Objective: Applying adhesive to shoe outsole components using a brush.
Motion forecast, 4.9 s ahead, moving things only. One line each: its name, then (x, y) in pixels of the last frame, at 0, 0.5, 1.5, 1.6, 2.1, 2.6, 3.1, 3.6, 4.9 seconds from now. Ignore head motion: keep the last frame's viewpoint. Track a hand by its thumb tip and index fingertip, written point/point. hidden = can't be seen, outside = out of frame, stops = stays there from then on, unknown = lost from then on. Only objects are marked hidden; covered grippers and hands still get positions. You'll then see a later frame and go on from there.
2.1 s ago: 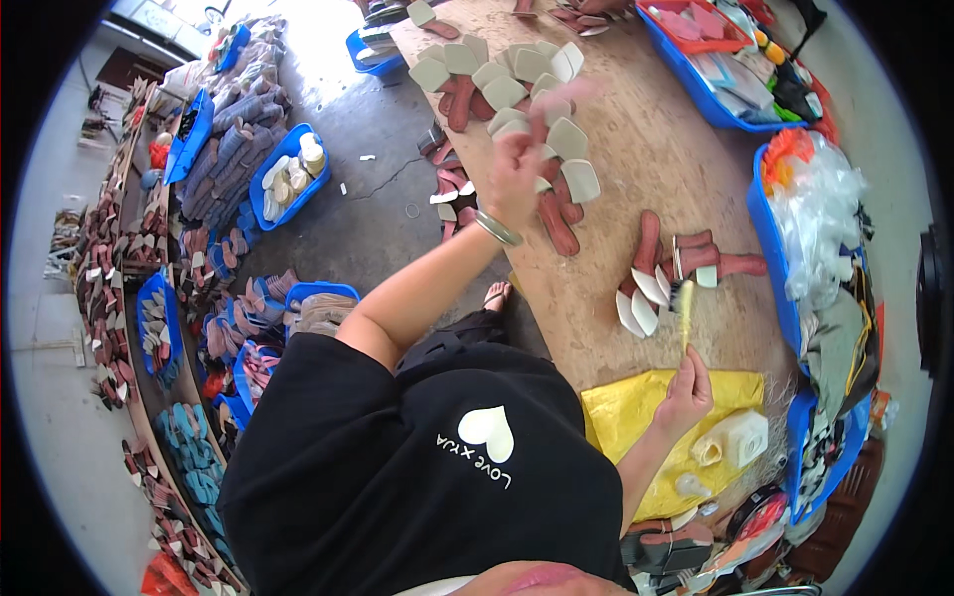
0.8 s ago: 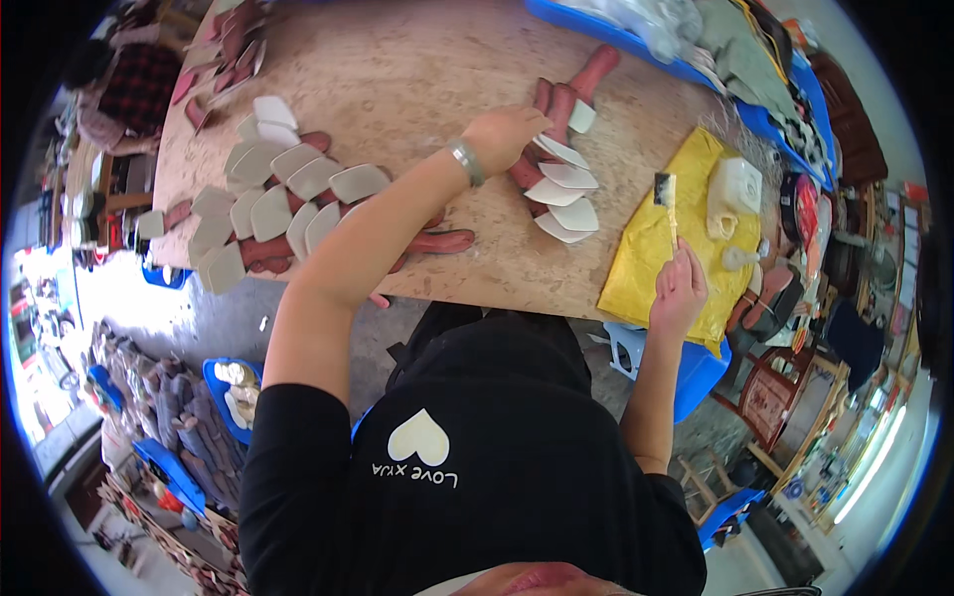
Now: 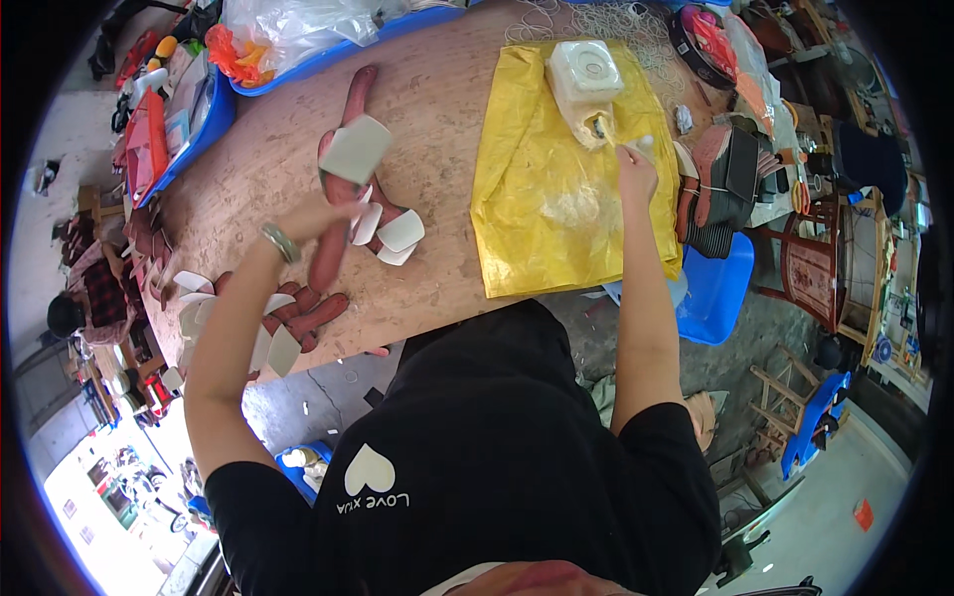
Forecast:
yellow-handled glue brush: (608, 136) (598, 151) (584, 137) (605, 137) (598, 127) (512, 215) (491, 208) (497, 224) (310, 256)
reddish sole with white toe pad: (343, 201) (480, 228) (485, 245) (451, 232) (457, 220) (451, 205) (480, 241) (393, 247) (241, 356)
left hand: (360, 206)/(358, 200) (479, 256)/(493, 241) (480, 263)/(493, 257) (460, 265)/(463, 251) (454, 269)/(424, 242) (447, 249)/(417, 224) (457, 276)/(436, 239) (403, 286)/(364, 269) (254, 358)/(253, 365)
right hand: (619, 148)/(623, 148) (610, 172)/(611, 170) (600, 160)/(600, 152) (617, 154)/(619, 150) (609, 145)/(611, 145) (559, 236)/(554, 223) (542, 199)/(534, 188) (540, 233)/(535, 221) (338, 282)/(336, 263)

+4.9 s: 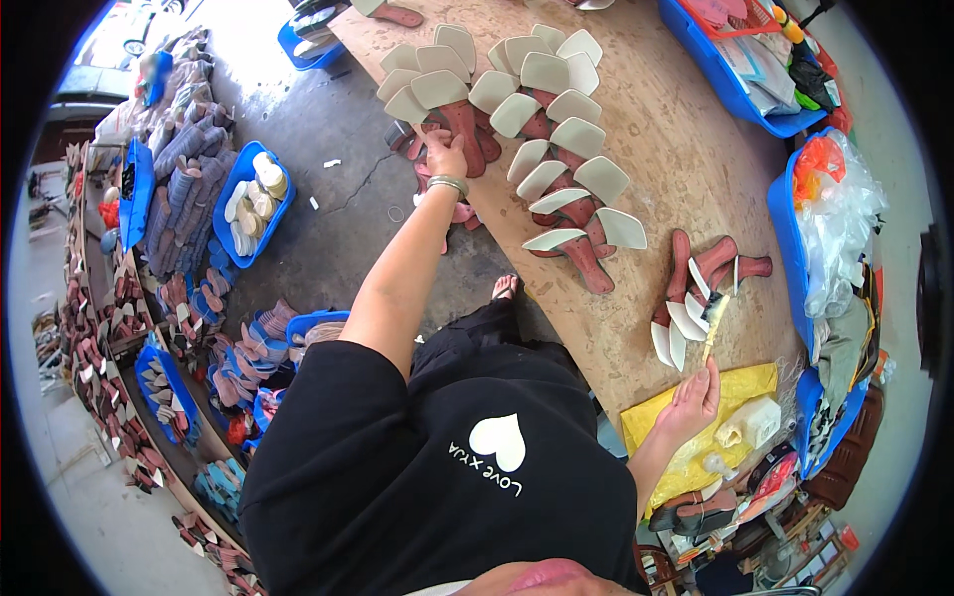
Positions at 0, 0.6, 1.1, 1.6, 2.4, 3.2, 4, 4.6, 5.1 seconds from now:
yellow-handled glue brush: (713, 328) (748, 372) (723, 443) (726, 461) (756, 452) (753, 459) (751, 456) (745, 457) (746, 447)
reddish sole with white toe pad: (710, 265) (710, 265) (706, 262) (754, 266) (679, 381) (689, 398) (691, 398) (700, 401) (688, 388)
left hand: (462, 138)/(447, 135) (521, 123)/(509, 111) (693, 263)/(697, 263) (743, 263)/(738, 249) (687, 384)/(689, 387) (693, 405)/(691, 403) (691, 408)/(687, 405) (700, 411)/(695, 409) (688, 401)/(685, 401)
right hand: (704, 371)/(708, 357) (730, 408)/(734, 395) (705, 467)/(711, 457) (709, 481)/(714, 471) (738, 475)/(744, 464) (735, 479)/(741, 469) (738, 477)/(741, 469) (733, 478)/(736, 471) (735, 470)/(738, 462)

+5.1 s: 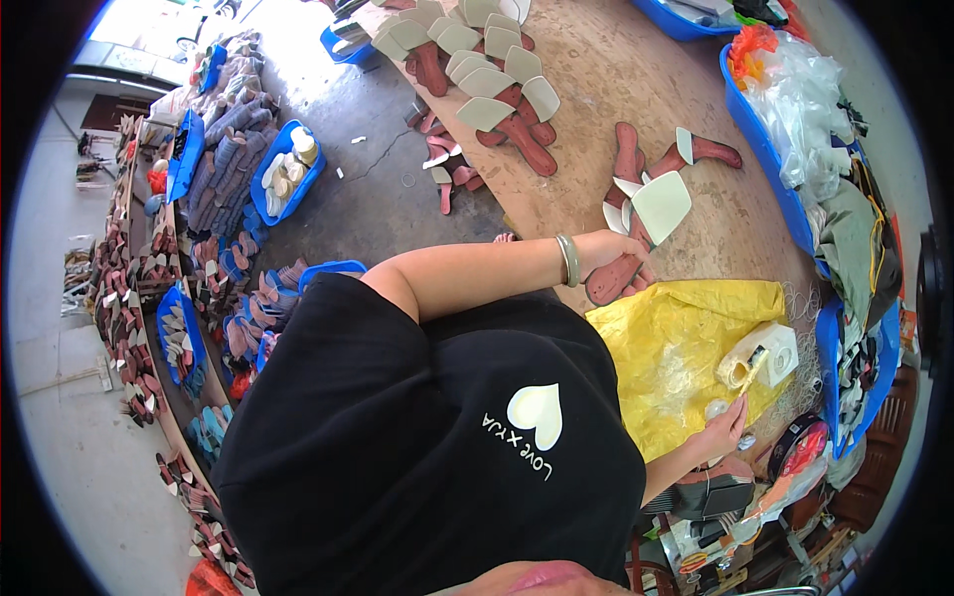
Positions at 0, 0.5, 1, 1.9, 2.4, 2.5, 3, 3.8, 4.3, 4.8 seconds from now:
yellow-handled glue brush: (751, 371) (760, 401) (735, 380) (725, 331) (733, 345) (714, 346) (715, 329) (678, 337) (709, 291) (727, 289)
reddish sole with white toe pad: (638, 238) (628, 242) (662, 281) (673, 306) (693, 263) (698, 269) (700, 277) (673, 256) (659, 238) (659, 237)
left hand: (644, 260)/(646, 270) (611, 244)/(613, 260) (636, 284)/(628, 292) (650, 310)/(653, 312) (646, 273)/(662, 235) (652, 266)/(680, 223) (649, 268)/(672, 233) (626, 259)/(638, 216) (623, 253)/(626, 211) (614, 246)/(622, 207)
right hand: (740, 403)/(744, 396) (744, 421)/(747, 417) (731, 390)/(729, 392) (698, 351)/(704, 349) (718, 375)/(722, 370) (703, 382)/(706, 376) (707, 365)/(712, 360) (691, 374)/(694, 366) (706, 334)/(709, 327) (725, 327)/(729, 322)

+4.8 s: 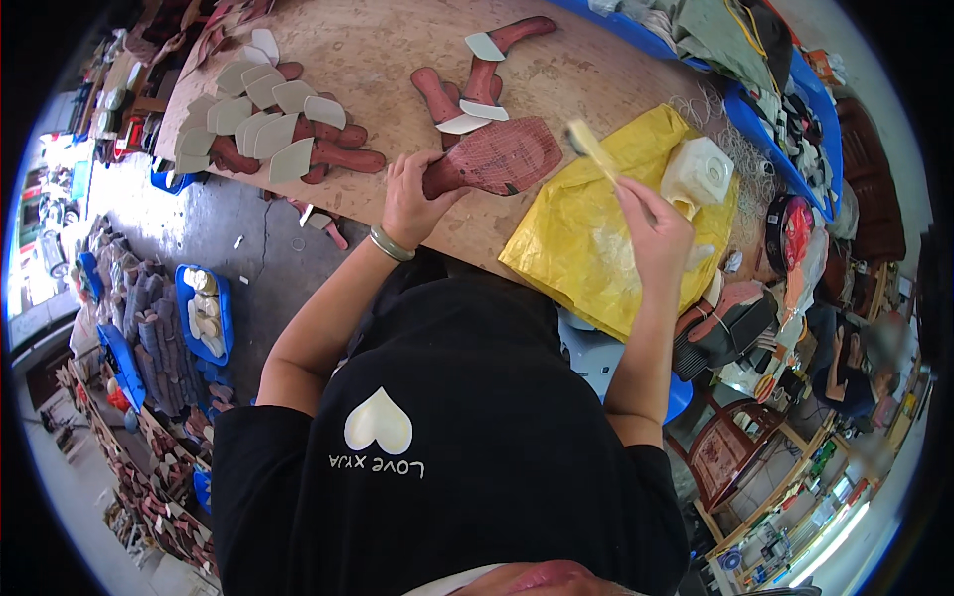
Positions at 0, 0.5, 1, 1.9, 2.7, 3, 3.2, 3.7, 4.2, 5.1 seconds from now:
yellow-handled glue brush: (595, 152) (593, 180) (533, 155) (606, 192) (660, 258) (684, 228) (681, 217) (676, 225) (632, 192) (640, 220)
reddish sole with white toe pad: (484, 159) (508, 154) (509, 171) (349, 145) (359, 151) stops
reddish sole with white toe pad: (505, 37) (505, 37) (505, 37) (505, 37) (562, 93) (539, 127) (537, 148) (552, 154) (581, 206) (555, 173)
left hand: (464, 191)/(441, 155) (484, 180)/(467, 143) (480, 197)/(470, 159) (377, 129)/(372, 112) (528, 52)/(533, 42) (571, 140)/(587, 119) (524, 163)/(531, 128) (530, 168)/(517, 155) (570, 224)/(577, 221) (524, 201)/(518, 150)
right hand: (619, 190)/(621, 181) (623, 214)/(624, 203) (581, 180)/(582, 171) (621, 230)/(624, 222) (656, 289)/(659, 288) (680, 247)/(681, 247) (678, 232)/(680, 235) (670, 244)/(672, 245) (644, 231)/(650, 225) (654, 266)/(658, 256)

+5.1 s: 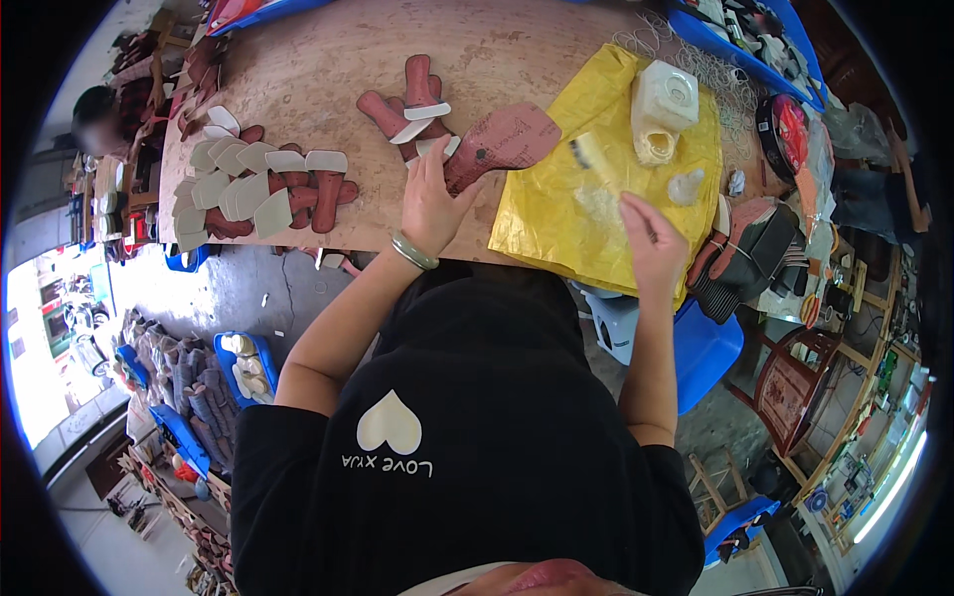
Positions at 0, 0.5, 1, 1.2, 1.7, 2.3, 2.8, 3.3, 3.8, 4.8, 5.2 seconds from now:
yellow-handled glue brush: (599, 164) (591, 164) (568, 146) (577, 179) (542, 185) (611, 179) (665, 156) (649, 190) (599, 149) (664, 152) (621, 169)
reddish sole with white toe pad: (492, 146) (502, 162) (503, 181) (461, 170) (325, 208) stops
reddish sole with white toe pad: (422, 91) (422, 91) (422, 91) (422, 91) (422, 91) (420, 94) (423, 93) (548, 149) (543, 172) (505, 148) (510, 129)
left hand: (479, 184)/(453, 137) (475, 194)/(460, 154) (475, 211)/(459, 153) (452, 209)/(422, 169) (334, 205)/(339, 205) (406, 101)/(423, 78) (392, 88)/(393, 77) (525, 170)/(542, 159) (525, 195)/(537, 198) (479, 196)/(457, 150) (483, 174)/(468, 136)
right hand: (630, 207)/(633, 195) (624, 197)/(625, 188) (612, 171)/(611, 159) (615, 211)/(613, 202) (582, 209)/(579, 197) (633, 207)/(636, 203) (670, 167)/(673, 170) (654, 215)/(655, 211) (624, 183)/(628, 174) (670, 164)/(671, 165) (637, 204)/(639, 199)

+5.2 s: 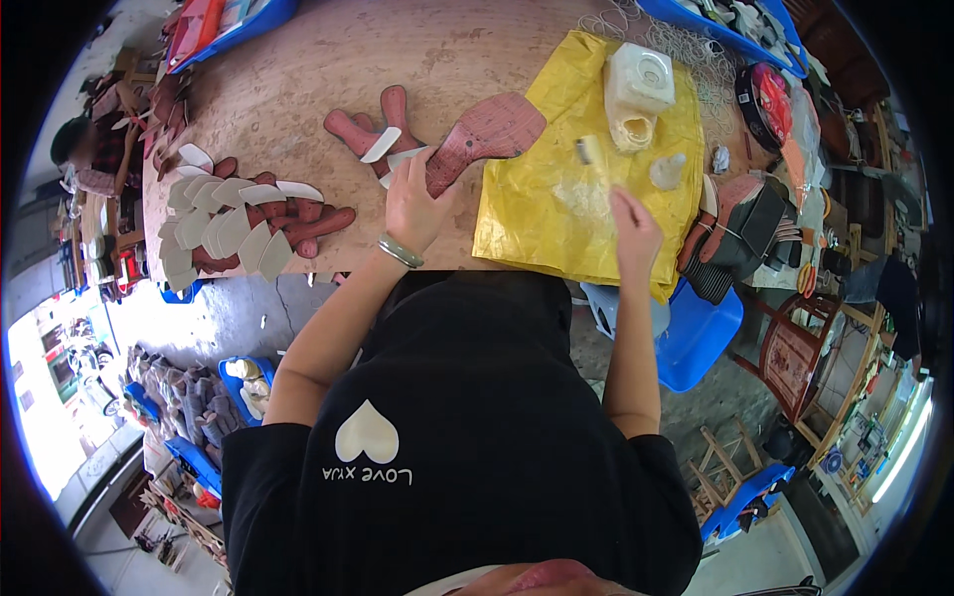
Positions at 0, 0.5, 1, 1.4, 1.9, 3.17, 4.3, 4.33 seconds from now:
yellow-handled glue brush: (598, 162) (575, 151) (522, 144) (537, 175) (522, 174) (649, 145) (543, 176) (563, 157)
reddish sole with white toe pad: (477, 137) (484, 163) (472, 186) (423, 186) (294, 236) (312, 225) stops
reddish sole with white toe pad: (361, 137) (361, 137) (361, 137) (361, 137) (361, 137) (375, 92) (522, 198) (522, 199)
left hand: (455, 186)/(434, 150) (446, 199)/(437, 157) (442, 215)/(438, 168) (432, 225)/(405, 194) (324, 248)/(318, 244) (374, 109)/(374, 105) (509, 210)/(526, 215) (508, 211)/(526, 216)
right hand: (617, 198)/(620, 191) (608, 180)/(609, 172) (574, 154)/(569, 145) (561, 210)/(561, 199) (556, 200)/(552, 189) (656, 164)/(660, 164) (594, 195)/(596, 183) (589, 193)/(591, 181)

